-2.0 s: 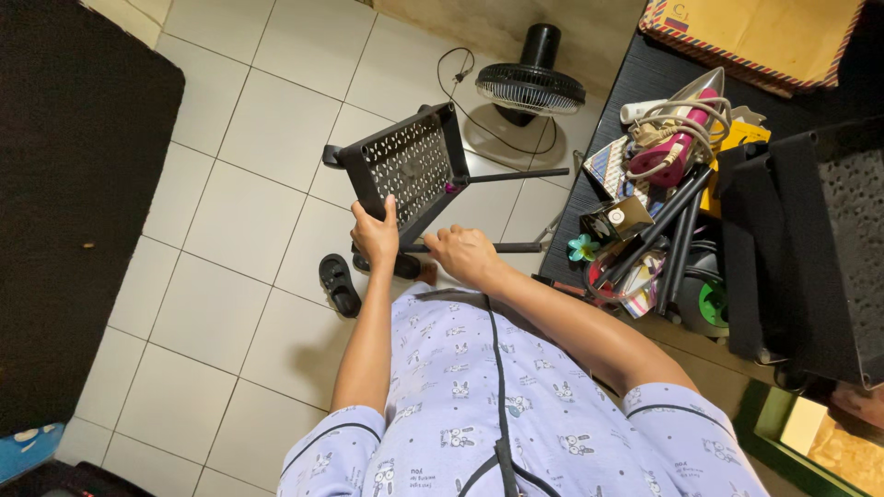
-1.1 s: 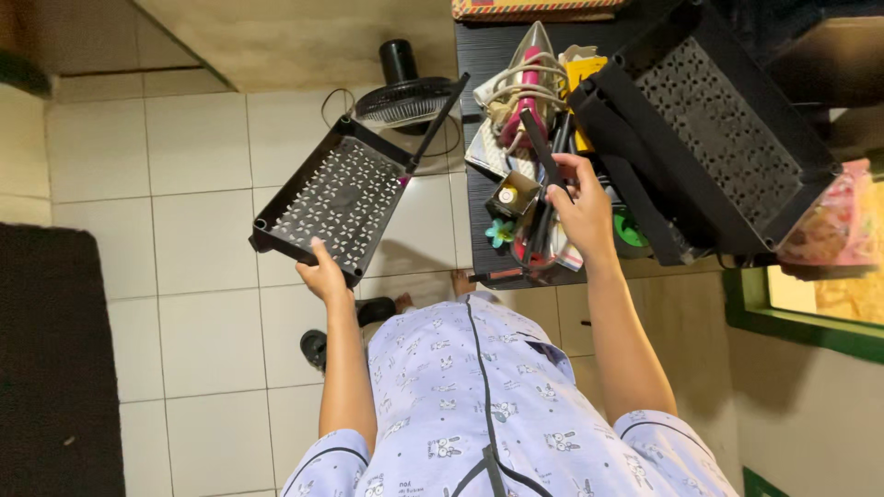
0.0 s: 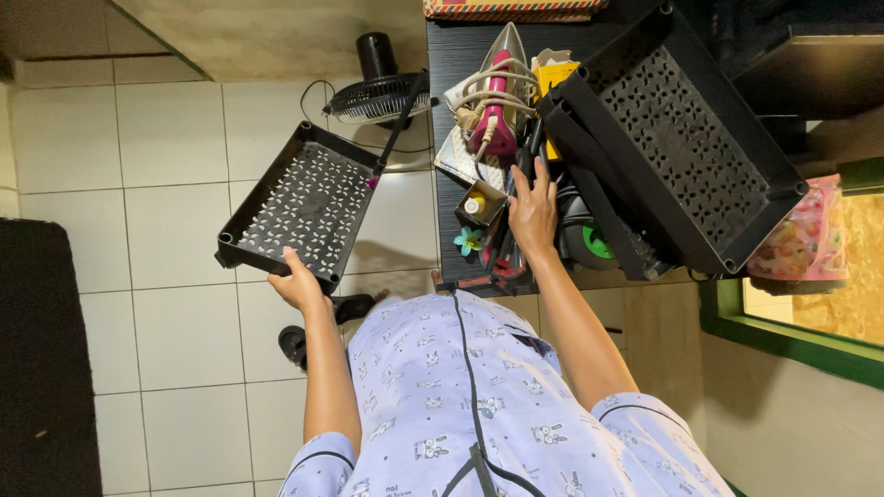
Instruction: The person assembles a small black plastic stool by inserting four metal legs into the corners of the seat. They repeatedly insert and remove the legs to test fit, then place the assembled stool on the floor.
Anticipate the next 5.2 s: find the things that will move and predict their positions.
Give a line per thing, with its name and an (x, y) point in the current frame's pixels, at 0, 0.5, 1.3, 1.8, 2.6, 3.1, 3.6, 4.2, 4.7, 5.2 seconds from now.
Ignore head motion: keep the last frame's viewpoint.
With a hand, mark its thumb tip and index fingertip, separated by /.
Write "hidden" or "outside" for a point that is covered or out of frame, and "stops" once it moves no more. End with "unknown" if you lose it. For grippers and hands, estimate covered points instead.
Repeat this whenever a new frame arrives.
black perforated plastic tray (stool seat): (304, 206) (306, 206) (304, 205) (303, 205) (255, 277) (224, 261) (256, 247) (254, 238) (251, 246) (249, 244)
black metal leg tube: (402, 120) (405, 123) (408, 126) (405, 126) (425, 206) (383, 261) (356, 262) (384, 276) (377, 274) (374, 276)
left hand: (286, 249)/(285, 259) (287, 247)/(285, 258) (286, 246)/(284, 256) (285, 245)/(281, 255) (196, 317)/(186, 327) (275, 300)/(233, 329) (297, 283)/(284, 296) (297, 284)/(272, 297) (290, 285)/(270, 300) (289, 283)/(267, 297)
right hand: (513, 200)/(515, 167) (540, 176)/(539, 153) (511, 166)/(526, 134) (507, 175)/(515, 153) (385, 247)/(393, 238) (343, 305)/(352, 300) (339, 330)/(326, 307) (324, 320)/(344, 309) (327, 322)/(336, 312) (332, 324)/(331, 312)

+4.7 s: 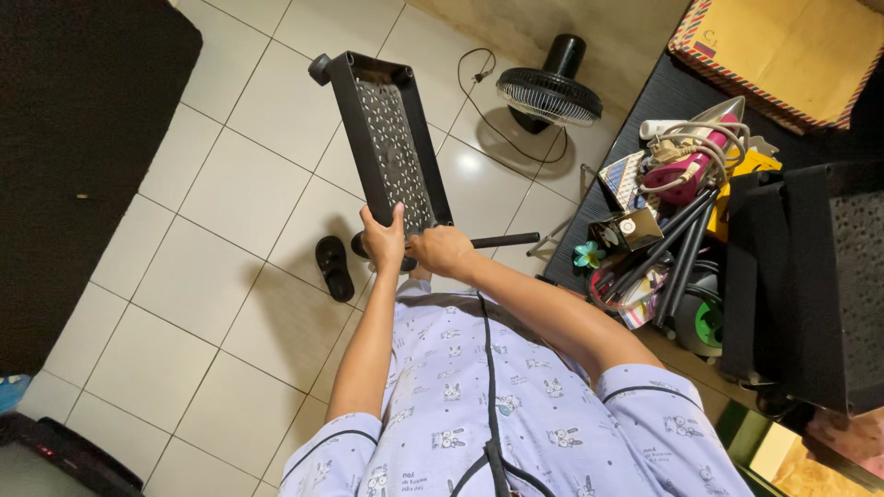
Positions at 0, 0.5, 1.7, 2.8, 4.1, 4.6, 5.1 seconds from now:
black perforated plastic tray (stool seat): (392, 152) (394, 150) (401, 142) (410, 143) (418, 174) (409, 174) (393, 175)
black metal leg tube: (478, 243) (482, 243) (481, 256) (456, 239) (496, 209) (474, 222) (463, 209)
left hand: (402, 206)/(374, 207) (404, 204)/(376, 203) (403, 201)/(372, 195) (363, 176)/(344, 171) (369, 207)/(332, 190) (375, 204)/(336, 193) (372, 200)/(332, 195)
right hand: (412, 257)/(421, 253) (421, 261)/(426, 250) (417, 266)/(423, 246) (417, 240)/(430, 228) (437, 244)/(432, 228) (416, 255)/(420, 245) (424, 242)/(416, 232)

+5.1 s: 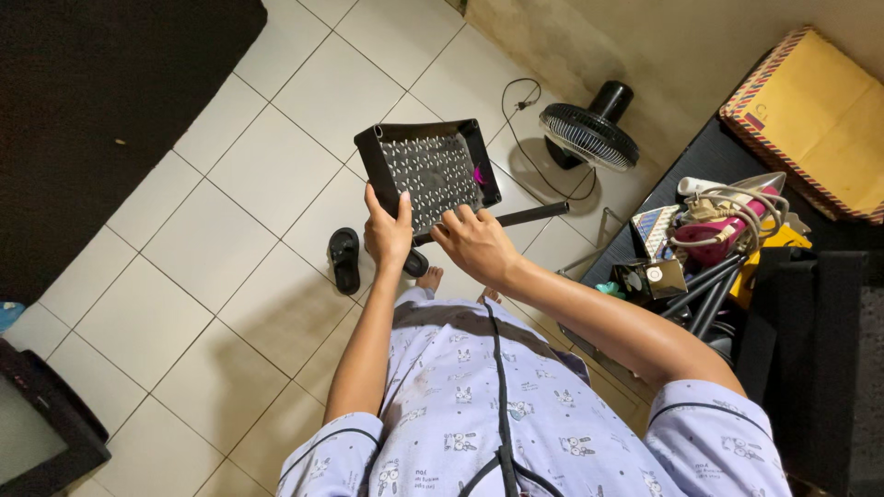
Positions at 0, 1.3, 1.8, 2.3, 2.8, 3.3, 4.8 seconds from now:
black perforated plastic tray (stool seat): (431, 177) (431, 180) (450, 173) (464, 157) (477, 178) (468, 168) (492, 172)
black metal leg tube: (495, 222) (491, 239) (493, 249) (500, 228) (409, 204) (346, 113) (383, 34)
black metal leg tube: hidden hidden hidden (658, 299) (658, 299) (658, 299) (689, 303)
left hand: (407, 196)/(368, 183) (410, 197)/(375, 182) (419, 190)/(390, 173) (419, 173)/(393, 157) (392, 164)/(391, 156) (454, 222)/(466, 224) (485, 226)/(484, 223)
right hand: (450, 246)/(445, 235) (432, 247)/(442, 237) (440, 244)/(447, 243) (445, 248)/(445, 230) (500, 237)/(503, 230) (475, 233)/(479, 229) (675, 341)/(673, 318)

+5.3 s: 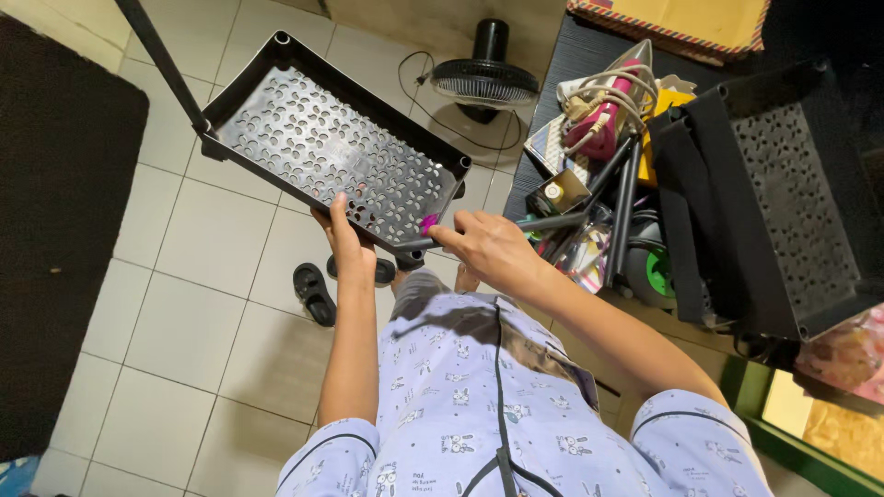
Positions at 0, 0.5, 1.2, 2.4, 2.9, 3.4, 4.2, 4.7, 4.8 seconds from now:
black perforated plastic tray (stool seat): (336, 145) (294, 147) (295, 142) (307, 134) (295, 153) (294, 152) (300, 156) stops
black metal leg tube: (156, 52) (147, 72) (200, 61) (275, 35) (214, 52) (236, 47) (226, 44) (238, 39) (230, 38)
black metal leg tube: (490, 232) (484, 223) (467, 219) (471, 219) (453, 207) (457, 209) (457, 203) (460, 211) (460, 210)
left hand: (341, 198)/(316, 187) (323, 198)/(292, 194) (328, 190)/(294, 188) (340, 186)/(305, 182) (322, 193)/(292, 196) (325, 192)/(293, 195) stops
right hand: (455, 247)/(439, 229) (443, 260)/(433, 241) (417, 234)/(412, 228) (408, 243)/(421, 236) (408, 236)/(406, 232) (400, 242)/(409, 230) (405, 241)/(402, 232) (401, 247)/(403, 240) (403, 243)/(399, 234)

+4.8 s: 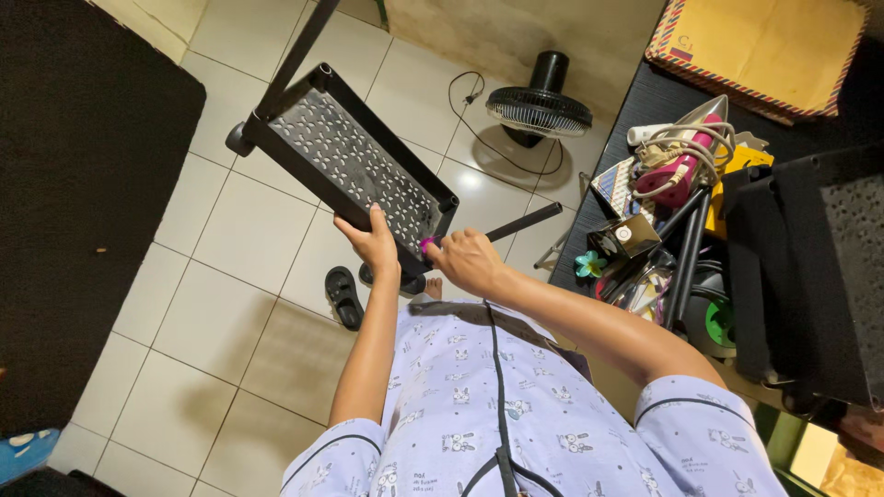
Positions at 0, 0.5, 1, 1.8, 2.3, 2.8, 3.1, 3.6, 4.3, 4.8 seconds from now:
black perforated plastic tray (stool seat): (355, 166) (350, 164) (412, 181) (479, 157) (506, 168) (528, 181) (500, 174) (427, 182) (402, 186) (405, 180)
black metal leg tube: (300, 51) (272, 46) (357, 48) (489, 28) (522, 17) (555, 34) (539, 37) (500, 58) (465, 55) (477, 51)
black metal leg tube: (497, 233) (477, 213) (448, 219) (392, 174) (434, 158) (462, 166) (446, 173) (388, 154) (392, 157) (412, 162)
black metal leg tube: hidden (657, 241) (657, 241) (657, 241) (657, 241) (657, 241) (667, 239) (512, 273) (493, 261) (488, 260)
left hand: (374, 205)/(342, 204) (360, 197)/(332, 195) (372, 200)/(355, 192) (432, 226)/(438, 226) (477, 227)/(482, 228) (492, 235)/(499, 236) (464, 232)/(461, 224) (382, 216)/(368, 211) (367, 217)/(355, 213) (371, 213)/(360, 212)
right hand: (439, 261)/(435, 251) (438, 279)/(430, 266) (443, 264)/(449, 257) (474, 246)/(478, 238) (655, 269)/(660, 261) (637, 278)/(658, 272) (658, 292)/(686, 276) (545, 288)/(545, 273) (505, 268)/(511, 258) (480, 276)/(487, 256)

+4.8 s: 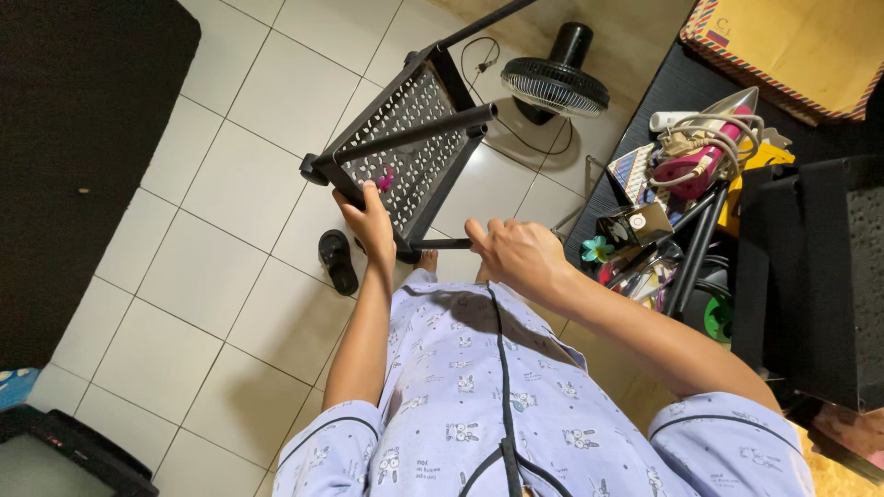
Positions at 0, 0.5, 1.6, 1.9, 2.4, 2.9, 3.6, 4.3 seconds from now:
black perforated plastic tray (stool seat): (403, 155) (402, 157) (403, 169) (409, 166) (405, 169) (419, 180) (456, 164) (476, 171)
black metal leg tube: (488, 19) (500, 25) (478, 37) (493, 47) (490, 52) (493, 59) (592, 63) (594, 56)
black metal leg tube: (412, 135) (419, 133) (398, 120) (415, 128) (409, 123) (367, 108) (343, 27) (369, 28)
black metal leg tube: (483, 243) (487, 236) (483, 225) (486, 232) (487, 228) (437, 234) (324, 155) (299, 127)
left hand: (366, 186)/(355, 184) (368, 186)/(357, 187) (368, 190)/(355, 189) (376, 189)/(362, 194) (374, 188)/(358, 191) (363, 189)/(352, 189) (334, 213)/(327, 205) (473, 205)/(477, 211)
right hand: (474, 260)/(483, 239) (467, 247)/(477, 239) (466, 242)/(464, 235) (458, 245)/(466, 236) (457, 244)/(461, 236) (444, 267)/(435, 259) (469, 226)/(475, 217) (601, 243)/(602, 235)

